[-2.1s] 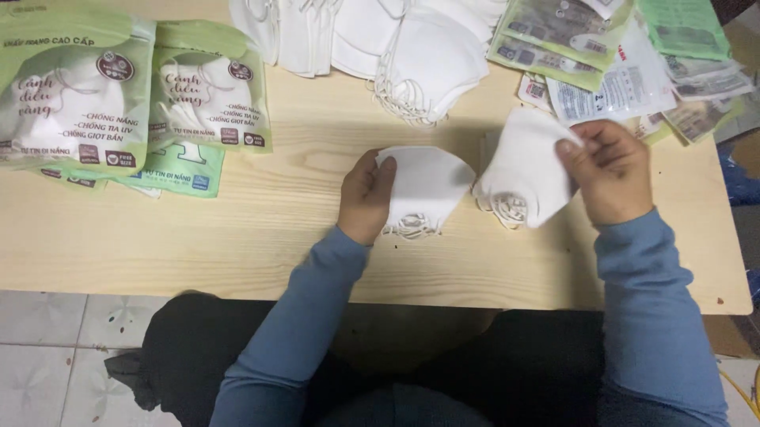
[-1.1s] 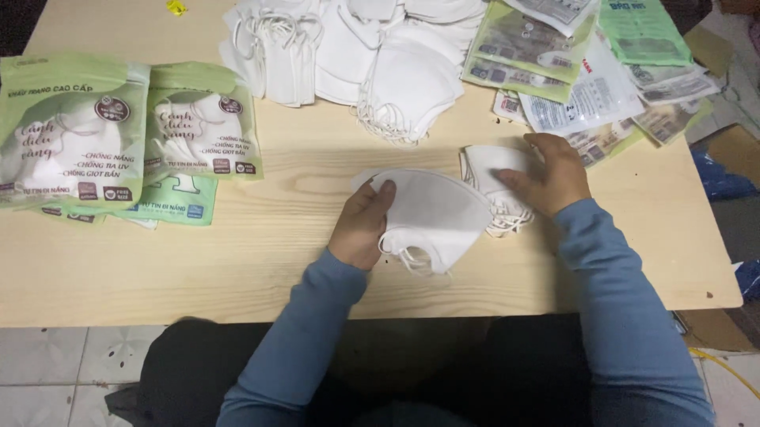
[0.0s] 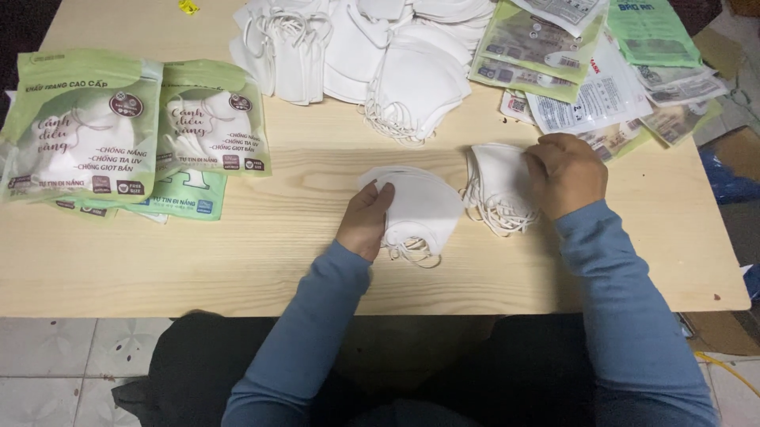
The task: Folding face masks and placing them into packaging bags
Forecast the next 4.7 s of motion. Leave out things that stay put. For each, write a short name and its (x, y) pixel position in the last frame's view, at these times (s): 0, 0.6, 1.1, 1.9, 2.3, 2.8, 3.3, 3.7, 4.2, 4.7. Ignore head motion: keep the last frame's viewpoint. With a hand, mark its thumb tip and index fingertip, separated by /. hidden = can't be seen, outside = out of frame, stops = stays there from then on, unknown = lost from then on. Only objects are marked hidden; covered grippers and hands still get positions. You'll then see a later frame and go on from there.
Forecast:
stack of white face masks: (422, 213) (409, 213) (422, 221) (426, 221) (434, 216) (420, 209) (414, 209) (424, 220) (404, 197) (430, 214)
white face mask: (505, 178) (461, 206) (439, 217) (444, 215) (436, 213) (422, 207) (415, 207) hidden hidden hidden
white face mask: hidden hidden (500, 169) (500, 169) (500, 169) (500, 169) (482, 190) (440, 211) (405, 191) (428, 205)
left hand: (393, 182)/(399, 178) (391, 187)/(396, 182) (402, 181)/(412, 180) (397, 182)/(410, 180) (401, 183)/(410, 181) (389, 179)/(395, 176) (390, 181)/(398, 176) (409, 186)/(415, 181) (367, 167)/(374, 158) (401, 196)/(385, 147)
right hand: (533, 155)/(529, 151) (482, 173)/(482, 166) (457, 186)/(456, 185) (468, 184)/(461, 181) (492, 163)/(493, 156) (505, 180)/(524, 141) (499, 168)/(503, 158) (447, 194)/(449, 189) (496, 179)/(520, 142) (512, 174)/(517, 149)

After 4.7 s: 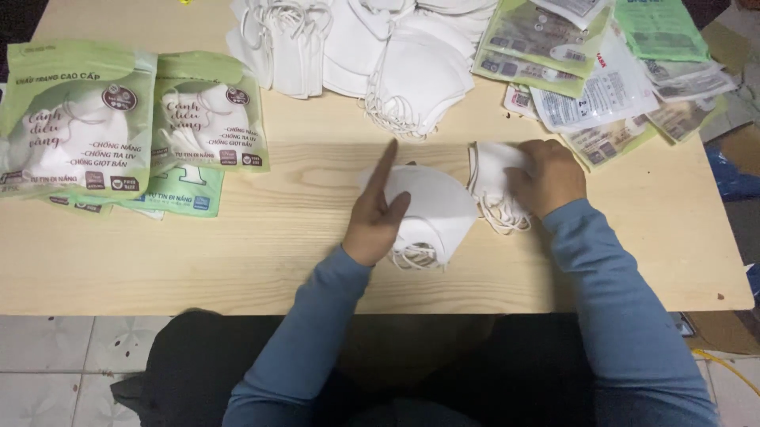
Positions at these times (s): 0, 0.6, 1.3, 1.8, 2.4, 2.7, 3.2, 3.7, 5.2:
stack of white face masks: (432, 213) (423, 227) (424, 216) (429, 215) (428, 222) (425, 215) (420, 213) (415, 219) (437, 231)
white face mask: (501, 174) (460, 219) (437, 212) (443, 212) hidden hidden hidden hidden hidden
white face mask: hidden (514, 168) (514, 168) (504, 175) (462, 221) (458, 214) (437, 212) hidden hidden
white face mask: hidden hidden hidden hidden (494, 175) (494, 175) (497, 177) (456, 210) (439, 227)
left hand: (402, 195)/(386, 144) (416, 195)/(412, 180) (402, 178)/(406, 172) (395, 185)/(403, 167) (390, 190)/(401, 183) (386, 183)/(396, 176) (381, 178)/(392, 172) (393, 181)/(409, 176) (411, 196)/(423, 194)
right hand: (515, 172)/(521, 146) (457, 197)/(462, 180) (503, 184)/(522, 145) (516, 180)/(521, 153) (515, 175)/(518, 164) (526, 174)/(526, 152) (522, 163)/(523, 151) (474, 188)/(472, 177) (511, 157)/(520, 148)

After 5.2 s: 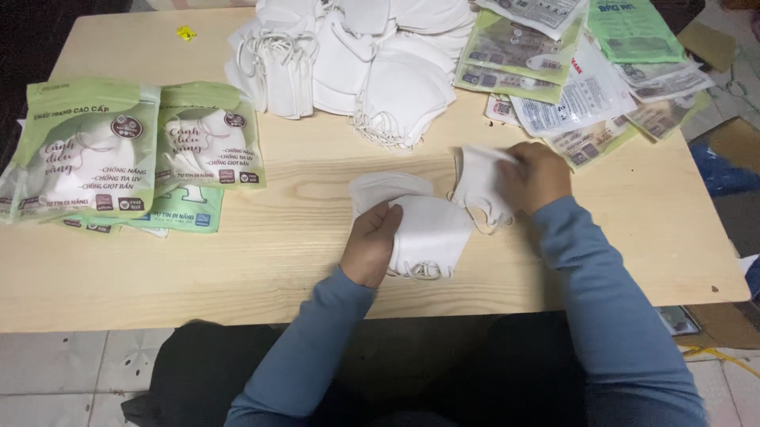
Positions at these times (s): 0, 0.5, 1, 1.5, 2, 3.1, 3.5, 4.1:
stack of white face masks: (427, 235) (411, 235) (428, 239) (424, 231) (423, 231) (294, 210) (343, 204) (410, 217)
pile of folded white face masks: (387, 189) (387, 189) (387, 189) (387, 189) (387, 189) (381, 216) (397, 226) (486, 195)
white face mask: (484, 181) (457, 225) (442, 234) (426, 227) (425, 227) hidden hidden hidden
left hand: (400, 203)/(413, 201) (397, 201)/(409, 197) (407, 203)/(416, 199) (395, 199)/(405, 196) (397, 202)/(409, 201) (300, 191)/(317, 175) (309, 186)/(319, 176) (379, 191)/(384, 201)
right hand: (498, 163)/(506, 153) (461, 204)/(461, 195) (451, 210)/(453, 207) (495, 195)/(510, 154) (514, 155)/(522, 152) (398, 212)/(410, 176) (404, 220)/(420, 175) (504, 194)/(511, 165)

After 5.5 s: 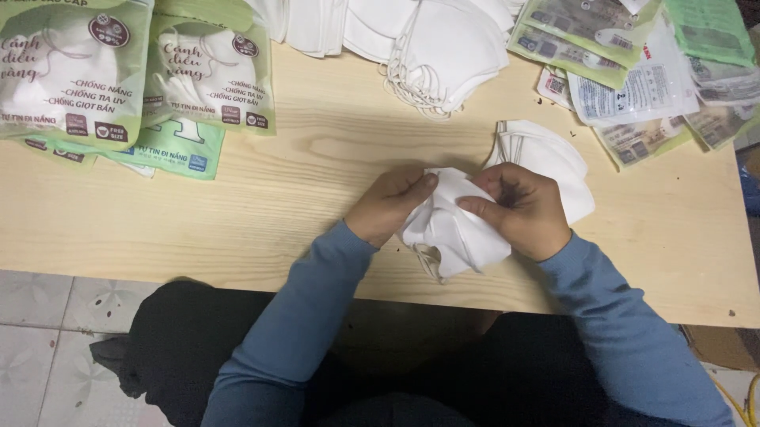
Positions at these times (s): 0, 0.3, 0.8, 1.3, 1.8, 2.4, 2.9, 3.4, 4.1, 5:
stack of white face masks: (437, 223) (442, 225) (439, 200) (437, 201) (435, 199) (434, 200) (436, 200) (434, 201) (438, 219) (443, 228)
white face mask: (461, 221) (457, 221) (442, 198) (440, 198) (437, 197) (437, 198) (437, 198) (437, 198) hidden hidden
white face mask: (546, 166) (546, 166) (546, 166) (536, 180) (526, 192) (525, 183) (523, 183) (525, 184) (473, 221) (459, 232)
left hand: (436, 176)/(442, 191) (447, 190)/(452, 190) (411, 166)/(423, 159) (419, 164)/(419, 155) (415, 163)/(415, 151) (418, 167)/(418, 155) (418, 166)/(415, 154) (410, 167)/(411, 155) (426, 168)/(434, 162) (430, 175)/(441, 170)
right hand: (461, 202)/(475, 185) (454, 204)/(469, 185) (535, 182)/(556, 147) (543, 174)/(561, 152) (534, 163)/(550, 152) (539, 165)/(546, 151) (537, 172)/(540, 156) (536, 164)/(544, 156) (475, 184)/(482, 171) (451, 194)/(461, 179)

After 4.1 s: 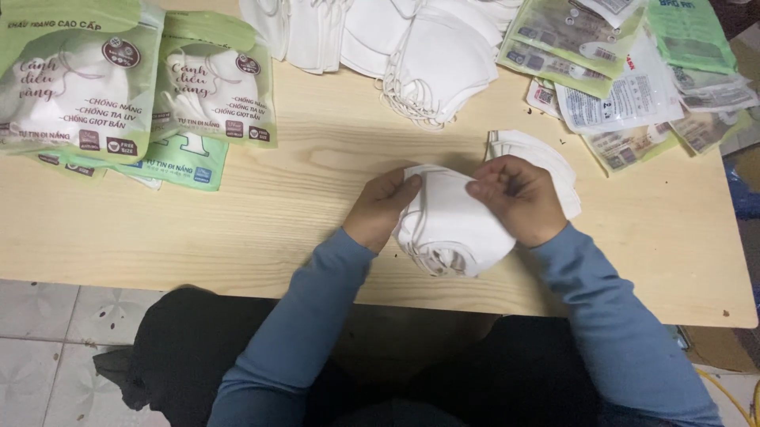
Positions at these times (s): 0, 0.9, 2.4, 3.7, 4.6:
stack of white face masks: (433, 223) (439, 231) (444, 234) (436, 212) (446, 232)
white face mask: (461, 218) (446, 229) (449, 231) (438, 210) hidden
white face mask: (537, 161) (537, 161) (537, 161) (521, 186) (461, 229)
left hand: (421, 174)/(429, 169) (425, 181)/(435, 176) (436, 181)/(448, 190) (413, 172)/(417, 160) (439, 196)/(444, 177)
right hand: (469, 190)/(475, 177) (446, 199)/(455, 184) (452, 208)/(461, 199) (546, 159)/(546, 151) (465, 184)/(467, 180)

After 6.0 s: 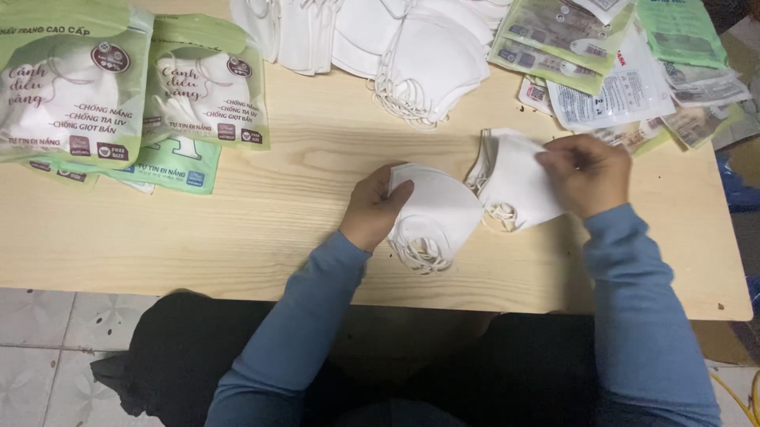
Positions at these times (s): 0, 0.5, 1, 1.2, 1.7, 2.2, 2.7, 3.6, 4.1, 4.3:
stack of white face masks: (435, 213) (434, 214) (432, 212) (433, 213) (429, 218) (439, 224) (440, 226) (435, 218) (433, 215) (419, 218)
white face mask: (520, 178) (515, 181) (531, 186) (549, 173) (444, 217) (443, 224) (444, 226) (437, 216) (433, 213) hidden
white face mask: hidden hidden hidden hidden (520, 176) (520, 176) (520, 176) (515, 178) (523, 183) (455, 216)
left hand: (409, 184)/(412, 168) (410, 179)/(412, 164) (412, 181)/(411, 163) (407, 183)/(415, 168) (408, 173)/(416, 166) (426, 195)/(432, 171) (426, 197)/(434, 173) (419, 186)/(411, 163) (415, 182)/(406, 166) (416, 178)/(401, 167)
right hand: (539, 152)/(549, 146) (522, 176)/(531, 157) (540, 160)/(550, 149) (556, 155)/(559, 145) (442, 199)/(453, 185) (513, 172)/(519, 154) (517, 184)/(538, 149) (519, 189)/(534, 170) (531, 172)/(544, 161) (459, 213)/(461, 189)

